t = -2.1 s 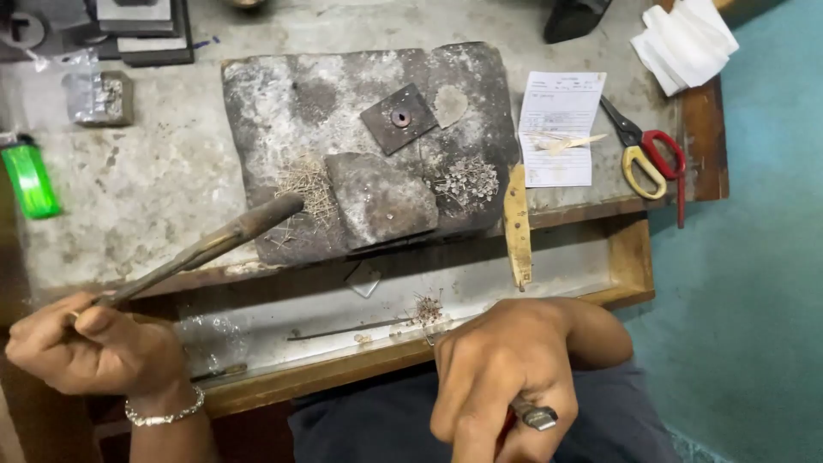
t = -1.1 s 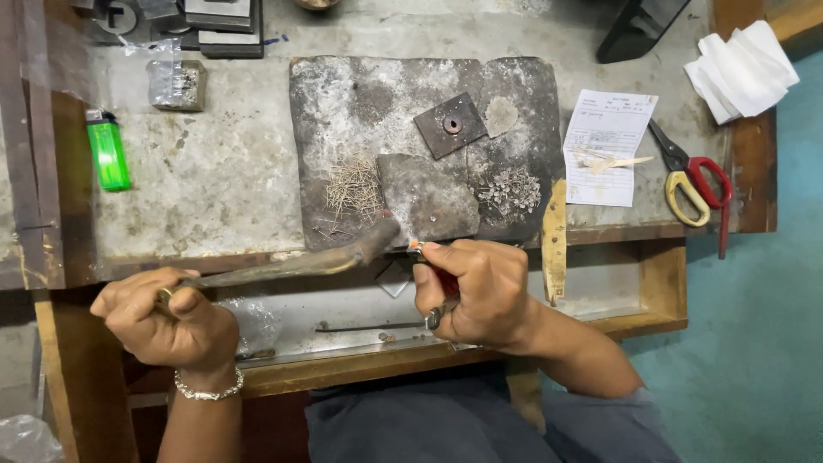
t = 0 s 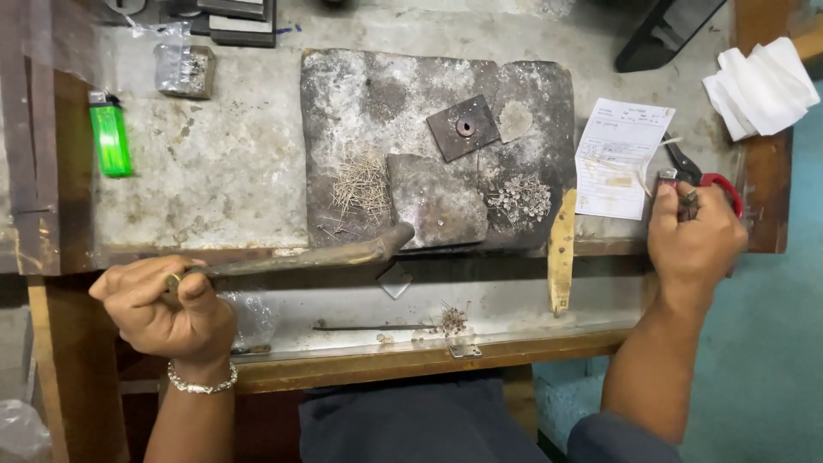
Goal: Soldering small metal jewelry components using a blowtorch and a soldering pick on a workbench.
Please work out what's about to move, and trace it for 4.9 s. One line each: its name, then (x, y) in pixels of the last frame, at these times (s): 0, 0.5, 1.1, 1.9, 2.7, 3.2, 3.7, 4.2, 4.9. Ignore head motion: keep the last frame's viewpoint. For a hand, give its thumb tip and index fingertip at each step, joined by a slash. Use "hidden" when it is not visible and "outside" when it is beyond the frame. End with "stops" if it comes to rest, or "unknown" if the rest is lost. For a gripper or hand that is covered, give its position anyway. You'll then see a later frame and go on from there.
brass blowtorch: (289, 262) (284, 273) (282, 258) (298, 262) (317, 256) (320, 254) (307, 254) stops
steel tweezers: (688, 203) (752, 243) (689, 223) (592, 296) (516, 271) (517, 272) (545, 251) (555, 219) (576, 173)
red lighter: (666, 186) (658, 205) (665, 200) (705, 192) stops
left hand: (193, 279)/(177, 278) (195, 283)/(194, 284) (193, 274)/(193, 290) (202, 276)/(189, 280) (228, 263)/(211, 257) (230, 262)/(213, 260) (212, 269)/(210, 279) (207, 270)/(203, 281) (206, 269)/(200, 291)
right hand: (674, 190)/(683, 198) outside/(792, 248) (654, 212)/(681, 209) (672, 322)/(622, 299) (500, 273)/(529, 273) (500, 276)/(529, 275) (534, 247)/(561, 247) (537, 213)/(560, 214) (531, 172)/(558, 173)

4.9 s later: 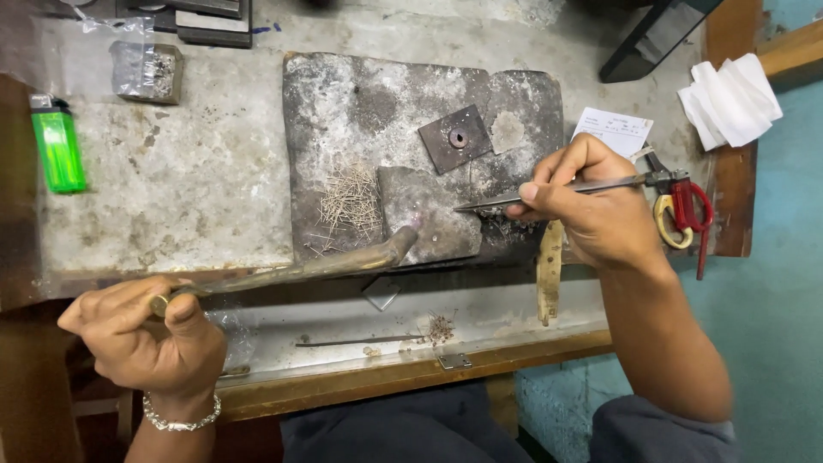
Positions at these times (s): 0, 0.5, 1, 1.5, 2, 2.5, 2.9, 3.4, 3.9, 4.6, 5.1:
brass blowtorch: (289, 274) (292, 276) (297, 285) (296, 258) (300, 282) (294, 286) (311, 288) (311, 290) (310, 288) (275, 281) (283, 285)
steel tweezers: (572, 190) (551, 247) (522, 279) (513, 282) (514, 286) (514, 287) (512, 289) (510, 290) (509, 290) (521, 287) (541, 260)
left hand: (183, 301)/(175, 321) (187, 299)/(187, 315) (188, 305)/(173, 300) (179, 270)/(153, 266) (187, 291)/(162, 290) (180, 302)/(157, 296) (200, 298)/(174, 287) (199, 299)/(172, 287) (202, 295)/(176, 285) (166, 292)/(156, 292) (178, 294)/(164, 289)
right hand: (527, 188)/(554, 189) (536, 250)/(558, 248) (517, 282)/(536, 284) (509, 291)/(532, 289) (508, 294)/(531, 292) (508, 296)/(529, 292) (503, 298)/(525, 293) (501, 298)/(523, 294) (502, 299)/(523, 295) (516, 293)/(535, 290) (525, 251)/(545, 256)

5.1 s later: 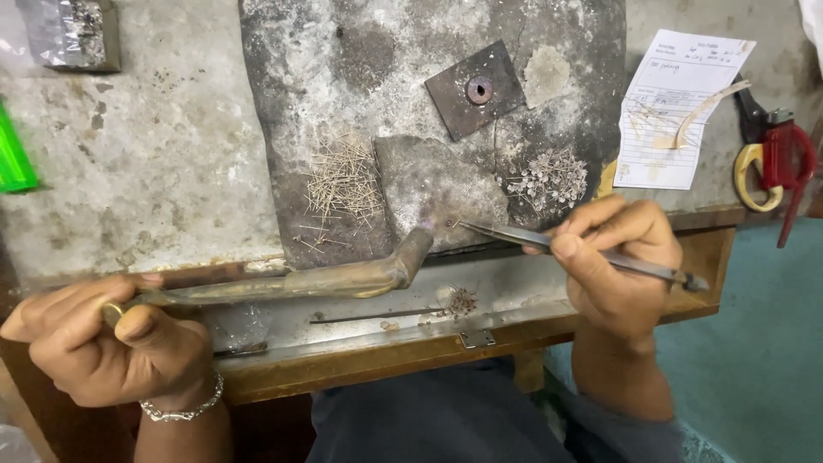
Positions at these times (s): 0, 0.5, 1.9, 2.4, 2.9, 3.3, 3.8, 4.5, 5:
brass blowtorch: (273, 286) (265, 282) (293, 288) (296, 291) (297, 288) (296, 287) (296, 287) (296, 286) (275, 284)
steel tweezers: (581, 252) (608, 203) (539, 277) stops
left hand: (139, 319)/(138, 298) (127, 321)/(122, 304) (154, 320)/(137, 304) (158, 320)/(141, 301) (161, 316)/(143, 300) (160, 317)/(143, 301) (157, 317)/(141, 300) (158, 314)/(141, 296) (133, 319)/(134, 293)
right hand: (562, 240)/(587, 246) (551, 204)/(593, 203) (531, 287)/(556, 283) (529, 289)/(555, 285) (529, 290)/(555, 286) (528, 289)/(554, 287) (525, 291)/(552, 287) stops

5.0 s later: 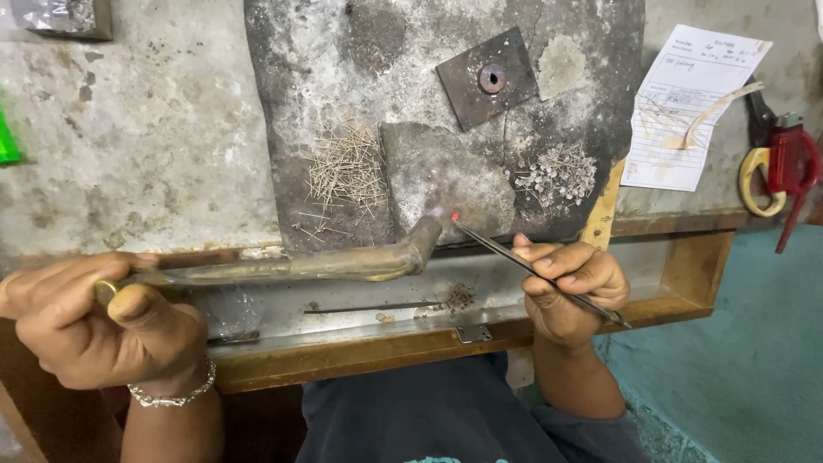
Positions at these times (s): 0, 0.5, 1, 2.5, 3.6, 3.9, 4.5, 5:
brass blowtorch: (276, 269) (274, 268) (271, 270) (226, 241) (226, 252) (261, 254) (296, 256) (310, 262)
steel tweezers: (543, 274) (542, 275) (542, 276) outside (460, 330) (563, 312) (568, 260) (556, 265)
left hand: (129, 300)/(129, 273) (121, 295)/(111, 275) (121, 298)/(116, 277) (59, 302)/(66, 285) (47, 315)/(82, 292) (102, 304)/(86, 284) (156, 289)/(136, 273) (170, 289)/(156, 274)
right hand: (530, 290)/(560, 285) (532, 289)/(561, 284) (532, 294)/(563, 285) outside (428, 319)/(467, 337) (546, 318)/(592, 330) (563, 263)/(593, 270) (543, 267)/(576, 276)

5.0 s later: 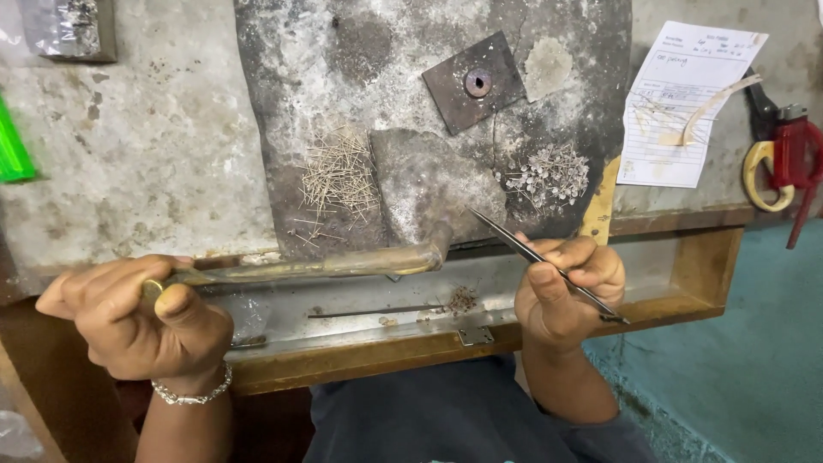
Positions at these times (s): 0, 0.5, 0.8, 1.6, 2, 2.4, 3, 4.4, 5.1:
brass blowtorch: (305, 269) (306, 274) (302, 282) (302, 281) (302, 280) (302, 281) (272, 282) (267, 261) (269, 269)
steel tweezers: (550, 268) (542, 265) (542, 265) (541, 265) (540, 265) (539, 264) (542, 265) (597, 330) (600, 288)
left hand: (169, 297)/(158, 283) (172, 301)/(154, 280) (161, 309)/(145, 284) (169, 306)/(147, 284) (170, 304)/(148, 286) (171, 304)/(150, 284) (133, 315)/(118, 292) (128, 306)/(118, 287) (133, 308)/(132, 287)
right hand: (538, 270)/(571, 278) (533, 269)/(565, 276) (532, 270)/(565, 275) (532, 271)/(564, 276) (532, 270)/(564, 276) (532, 271)/(563, 276) (534, 270)/(566, 276) (574, 334)/(615, 337) (580, 282)/(632, 295)

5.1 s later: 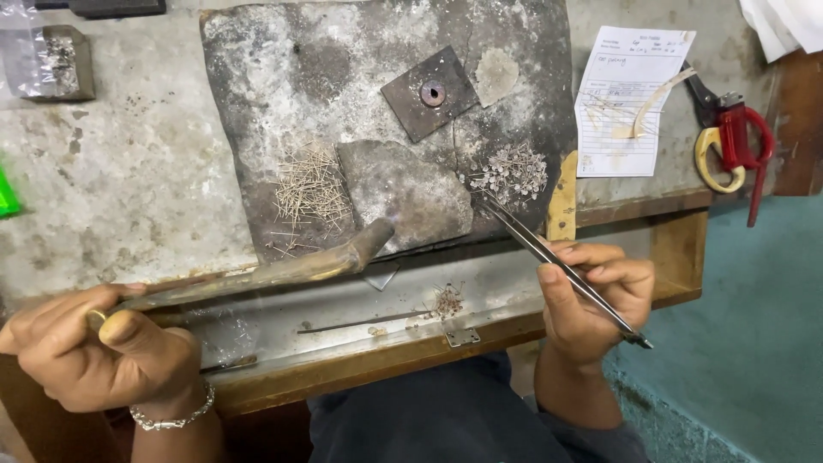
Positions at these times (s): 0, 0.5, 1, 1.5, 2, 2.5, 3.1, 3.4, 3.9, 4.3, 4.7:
brass blowtorch: (247, 278) (249, 279) (250, 277) (256, 273) (271, 272) (276, 278) (280, 279) (270, 277) (265, 276) stops
steel tweezers: (566, 271) (550, 286) (556, 277) (532, 302) (504, 286) (507, 274) (510, 275) (535, 264) (545, 216) (566, 181) (571, 135)
left hand: (113, 320)/(113, 304) (118, 317)/(117, 303) (119, 318)/(121, 307) (127, 317)/(112, 303) (142, 313)/(127, 301) (153, 308)/(139, 296) (158, 307)/(151, 294) (134, 313)/(122, 305) (124, 316)/(113, 304) stops
right hand: (547, 268)/(595, 275) (526, 291)/(567, 309) (533, 271)/(577, 289) (508, 324)/(532, 321) (489, 298)/(533, 300) (491, 280)/(534, 281) (494, 281)/(535, 280) (520, 260)/(557, 258) (527, 204)/(561, 209) (514, 177)/(565, 169) (496, 145)/(544, 137)

